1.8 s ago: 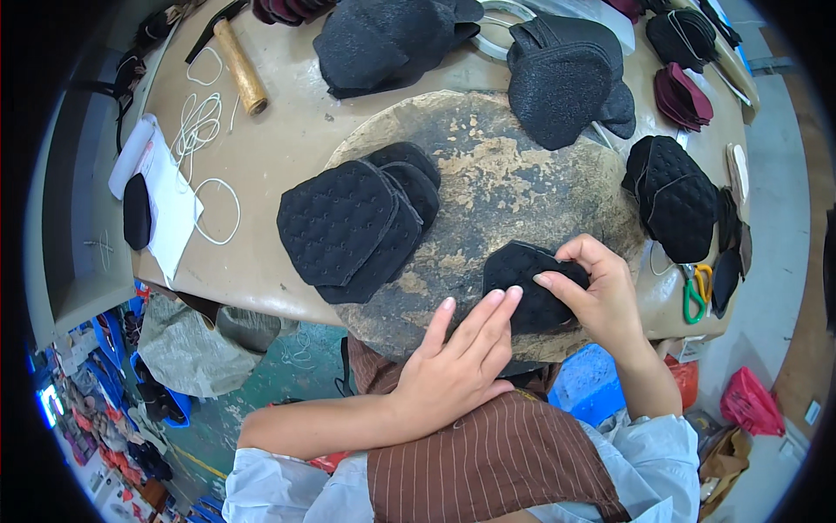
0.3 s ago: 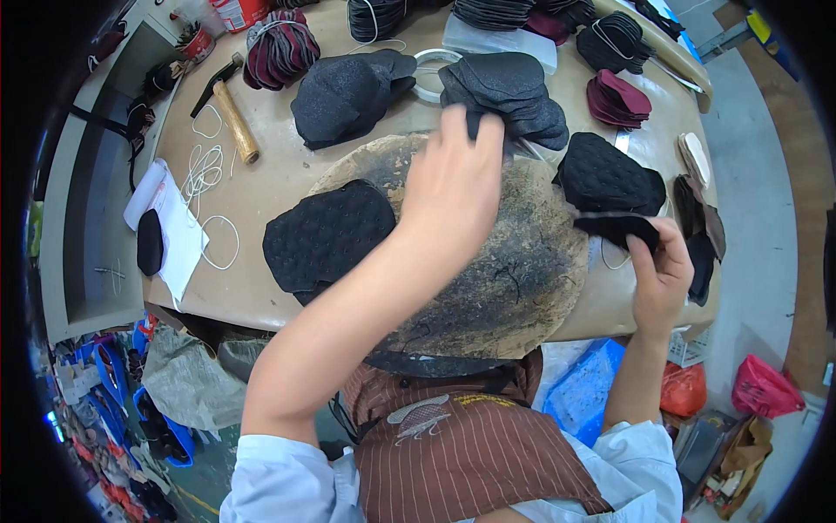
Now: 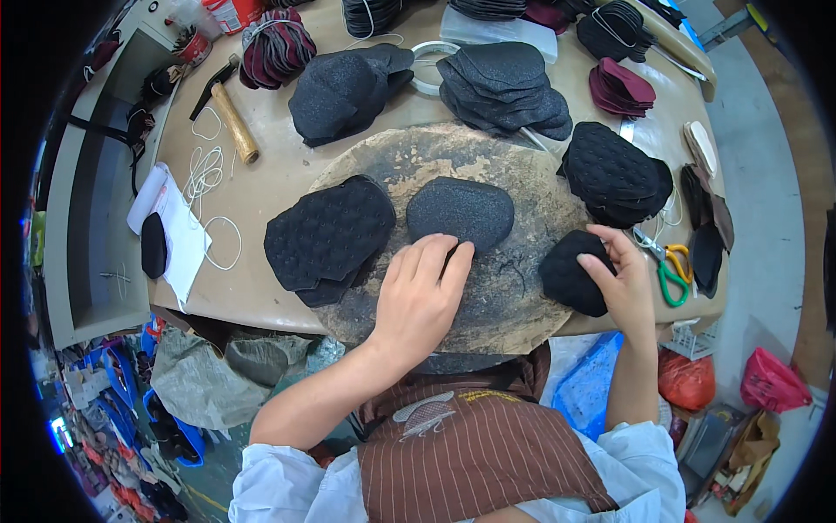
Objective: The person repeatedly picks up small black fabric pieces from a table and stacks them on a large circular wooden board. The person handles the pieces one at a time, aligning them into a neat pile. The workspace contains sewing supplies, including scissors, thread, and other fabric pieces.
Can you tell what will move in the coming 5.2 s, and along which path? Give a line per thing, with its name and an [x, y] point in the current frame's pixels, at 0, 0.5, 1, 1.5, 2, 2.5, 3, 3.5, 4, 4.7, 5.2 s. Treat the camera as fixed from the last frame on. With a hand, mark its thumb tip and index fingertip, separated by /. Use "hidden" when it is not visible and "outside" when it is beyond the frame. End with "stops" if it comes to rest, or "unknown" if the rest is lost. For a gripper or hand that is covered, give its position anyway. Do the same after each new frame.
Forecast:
black quilted fabric piece: [577, 272] [584, 324] [481, 297] [479, 300] [483, 300] [389, 291] [324, 238] stops
black quilted fabric piece: hidden hidden hidden hidden hidden [606, 163] [608, 166] [621, 203] [482, 301] [483, 303] [398, 319]
dark grey foam piece: [460, 217] [475, 294] hidden hidden hidden hidden hidden hidden hidden hidden hidden
dark grey foam piece: hidden [462, 216] [462, 216] [462, 216] [462, 216] [462, 216] [462, 214] [474, 297] hidden hidden hidden
left hand: [452, 272]/[465, 246] [467, 375]/[474, 341] [464, 383]/[455, 343] [460, 379]/[461, 339] [469, 388]/[466, 319] [371, 287]/[327, 245] [461, 271]/[462, 251] [469, 378]/[465, 340] [454, 384]/[452, 348] [479, 384]/[476, 315] [371, 309]/[321, 246]
right hand: [584, 257]/[587, 232] [587, 319]/[587, 300] [478, 295]/[485, 274] [476, 300]/[487, 272] [490, 295]/[507, 283] [582, 244]/[599, 224] [620, 172]/[640, 136] [629, 213]/[636, 198] [493, 291]/[498, 282] [493, 294]/[507, 286] [572, 253]/[586, 236]

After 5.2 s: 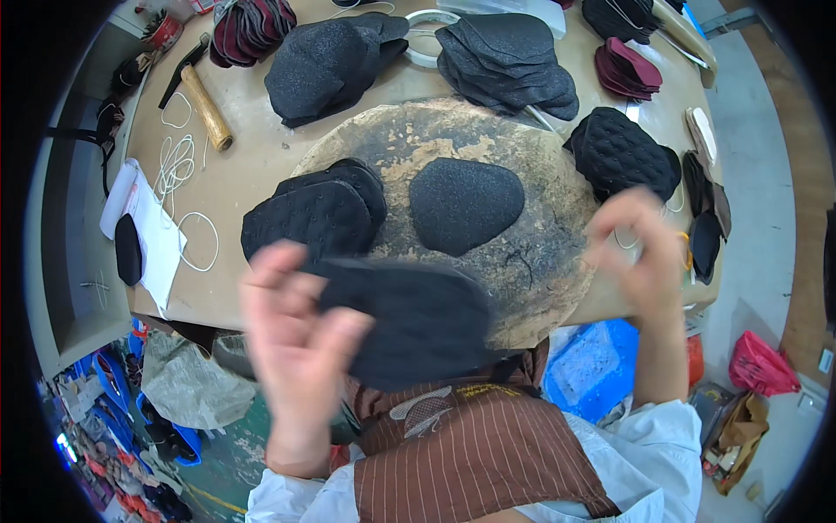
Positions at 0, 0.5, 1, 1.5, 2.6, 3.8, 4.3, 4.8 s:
black quilted fabric piece: [398, 323] [297, 239] [297, 239] [297, 239] [297, 239] hidden hidden hidden
black quilted fabric piece: [623, 153] [622, 156] [543, 294] [475, 297] [486, 289] [302, 245] stops
black quilted fabric piece: hidden hidden hidden hidden [624, 154] [624, 168] [475, 289] [473, 288]
dark grey foam piece: [465, 204] [465, 200] [466, 293] hidden hidden hidden hidden hidden
dark grey foam piece: hidden hidden [470, 200] [470, 200] [470, 200] [480, 283] hidden hidden
left hand: [369, 316]/[306, 245] [461, 268]/[463, 247] [465, 371]/[466, 337] [455, 383]/[444, 351] [490, 332]/[469, 290] [468, 376]/[470, 336] [459, 375]/[457, 337] [458, 375]/[457, 333]
right hand: [586, 246]/[601, 228] [646, 151]/[663, 144] [570, 271]/[577, 249] [501, 287]/[512, 270] [510, 302]/[534, 289] [652, 171]/[666, 161] [498, 269]/[499, 255] [497, 274]/[504, 258]

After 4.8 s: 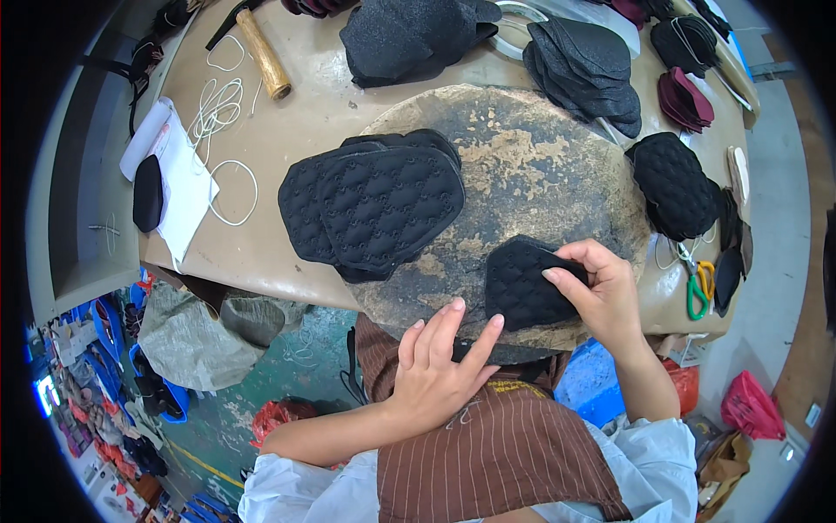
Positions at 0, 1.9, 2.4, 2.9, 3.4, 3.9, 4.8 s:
black quilted fabric piece: [534, 282] [349, 187] [349, 187] [349, 187] [349, 187] [349, 187] hidden
black quilted fabric piece: [674, 182] [538, 282] [537, 283] [533, 286] [524, 282] [480, 297] [350, 158]
black quilted fabric piece: hidden hidden hidden hidden [680, 179] [680, 179] [686, 208]
left hand: [488, 367]/[500, 325] [496, 370]/[500, 326] [495, 369]/[499, 319] [522, 374]/[521, 280] [516, 383]/[546, 314] [435, 289]/[360, 187] [577, 98]/[577, 89]
right hand: [548, 273]/[555, 258] [548, 269]/[552, 252] [545, 270]/[552, 253] [561, 286]/[569, 285] [564, 283]/[584, 287] [577, 325]/[596, 303] [693, 222]/[711, 214]

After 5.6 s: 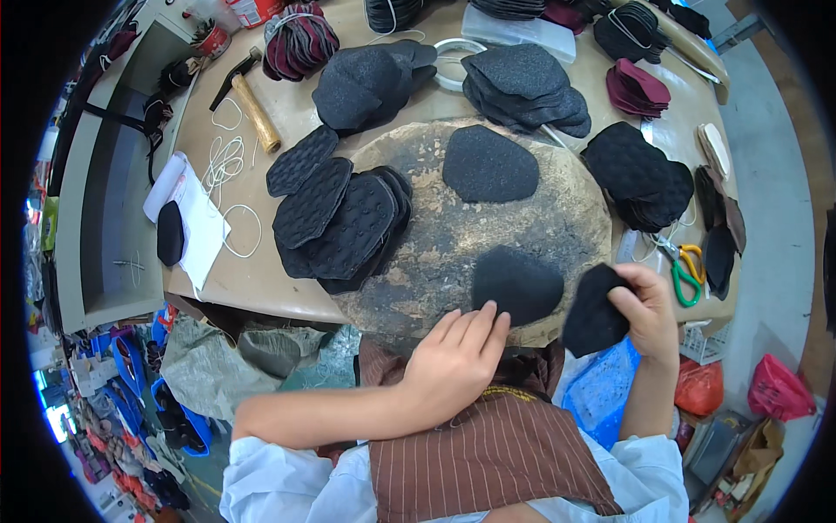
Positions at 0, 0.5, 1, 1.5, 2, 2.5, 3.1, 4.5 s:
black quilted fabric piece: [313, 201] [313, 201] [313, 201] [313, 201] [295, 158] [300, 163] [308, 171] [308, 171]
black quilted fabric piece: [597, 310] [524, 290] [524, 291] [529, 291] [329, 220] [338, 220] [349, 221] [349, 221]
black quilted fabric piece: hidden hidden hidden hidden hidden [632, 166] [625, 156] [514, 298]
left hand: [489, 353]/[500, 319] [479, 378]/[468, 334] [492, 377]/[501, 318] [346, 246]/[334, 205] [250, 190]/[271, 151] [336, 231]/[374, 171] [470, 202]/[474, 191] [466, 376]/[469, 346]
right hand: [612, 290]/[607, 271] [532, 277]/[540, 264] [528, 279]/[537, 265] [565, 284]/[577, 270] [349, 183]/[365, 146] [663, 166]/[667, 155] [630, 173]/[657, 141] [532, 290]/[536, 274]

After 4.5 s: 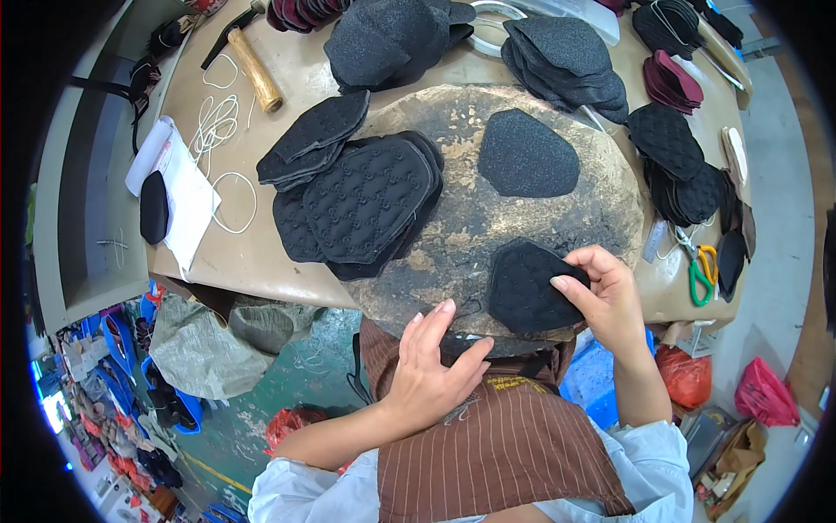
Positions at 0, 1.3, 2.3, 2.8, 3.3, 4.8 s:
black quilted fabric piece: [536, 286] [535, 288] [526, 276] [528, 280] [527, 282] [327, 174]
left hand: [480, 366]/[488, 337] [520, 342]/[521, 264] [484, 331]/[505, 312] [478, 319]/[514, 295] [501, 306]/[498, 245] [492, 367]/[507, 319]
right hand: [557, 280]/[562, 263] [564, 280]/[583, 279] [529, 323]/[527, 312] [557, 308]/[562, 274] [560, 299]/[576, 286] [707, 184]/[721, 179]

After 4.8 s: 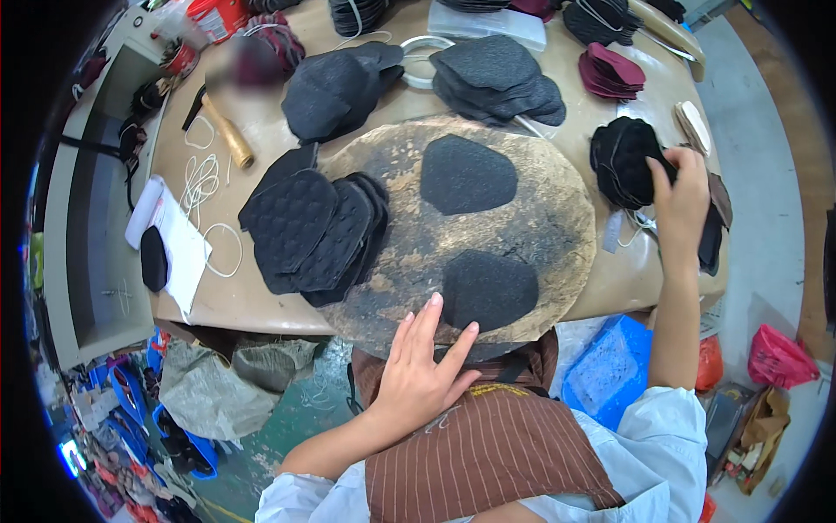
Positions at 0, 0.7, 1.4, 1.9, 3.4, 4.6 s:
black quilted fabric piece: [643, 163] [492, 292] [496, 292] [489, 306] [319, 223] [319, 223]
black quilted fabric piece: hidden hidden [633, 156] [633, 156] [502, 298] [486, 326]
left hand: [470, 376]/[474, 329] [461, 373]/[465, 334] [470, 374]/[468, 334] [469, 323]/[457, 277] [456, 376]/[459, 340] [472, 337]/[458, 288]
right hand: [658, 162]/[672, 154] [504, 288]/[518, 272] [504, 285]/[515, 274] [527, 307]/[542, 293] [509, 292]/[513, 278] [520, 319]/[540, 306]

